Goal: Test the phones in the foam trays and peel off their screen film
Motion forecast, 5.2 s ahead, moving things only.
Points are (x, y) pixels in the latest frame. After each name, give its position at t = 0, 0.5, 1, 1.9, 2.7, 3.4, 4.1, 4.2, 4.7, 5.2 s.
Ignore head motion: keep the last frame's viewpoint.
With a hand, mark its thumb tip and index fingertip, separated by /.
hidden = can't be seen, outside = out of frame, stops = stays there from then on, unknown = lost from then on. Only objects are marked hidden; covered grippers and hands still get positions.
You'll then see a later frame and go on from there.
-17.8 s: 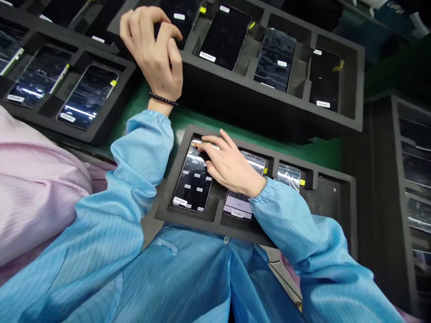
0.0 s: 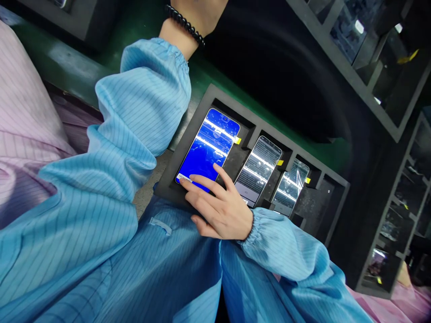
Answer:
smartphone: (208, 151) (208, 151) (208, 151) (214, 170) (292, 216) (304, 248) (288, 226) (288, 226) (290, 224) (299, 246)
clear screen film with yellow tab: (208, 151) (208, 151) (208, 151) (214, 170) (292, 216) (304, 248) (288, 226) (288, 226) (290, 224) (299, 246)
right hand: (192, 216)/(183, 199) (192, 216)/(181, 201) (202, 216)/(190, 197) (265, 238)/(266, 222) (250, 254)/(317, 225) (335, 274)/(345, 251) outside/(267, 316) outside/(261, 312) outside/(251, 305) (358, 308)/(355, 285)

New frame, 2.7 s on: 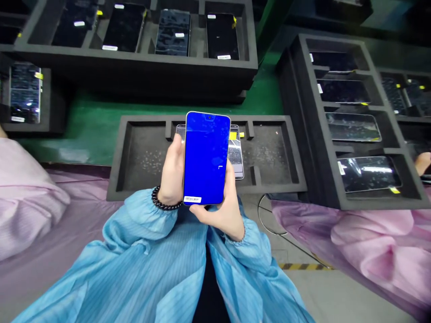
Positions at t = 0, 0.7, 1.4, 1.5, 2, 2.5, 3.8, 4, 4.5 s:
smartphone: (205, 159) (206, 172) (198, 165) (198, 165) (198, 163) (204, 173) (218, 195) (221, 199) (223, 198)
clear screen film with yellow tab: (205, 159) (206, 172) (198, 165) (198, 165) (198, 163) (204, 173) (205, 191) (191, 180) (203, 149)
left hand: (178, 131)/(209, 126) (187, 144)/(227, 155) (176, 143)/(218, 148) (176, 143)/(218, 148) (175, 143)/(216, 148) (183, 149)/(224, 160) unknown
right hand: (186, 203)/(223, 154) (238, 179)/(246, 160) (214, 254)/(195, 236) (209, 251)/(191, 236) (203, 250)/(188, 236) (242, 189)/(239, 175) (252, 163)/(231, 167) (265, 155)/(233, 153) (262, 147)/(236, 140)

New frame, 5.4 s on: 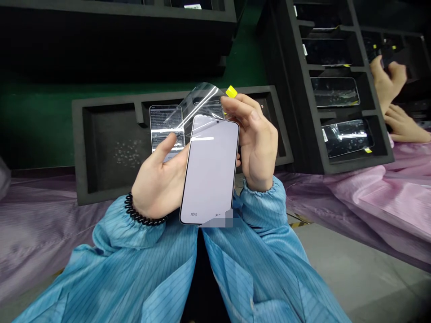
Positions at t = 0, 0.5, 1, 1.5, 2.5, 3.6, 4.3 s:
smartphone: (209, 170) (195, 155) (196, 154) (201, 167) (191, 156) (189, 159) (188, 160)
clear screen film with yellow tab: (192, 112) (195, 155) (196, 154) (201, 167) (191, 156) (189, 159) (188, 160)
left hand: (176, 132)/(212, 133) (158, 123)/(198, 127) (162, 122)/(198, 127) (185, 138)/(219, 136) (167, 128)/(209, 131) (164, 132)/(206, 135) (163, 133)/(197, 129)
right hand: (250, 114)/(218, 108) (261, 214)/(228, 197) (232, 226)/(206, 211) (232, 193)/(215, 168) (208, 240)/(190, 224) (206, 253)/(182, 224) (221, 200)/(208, 176)

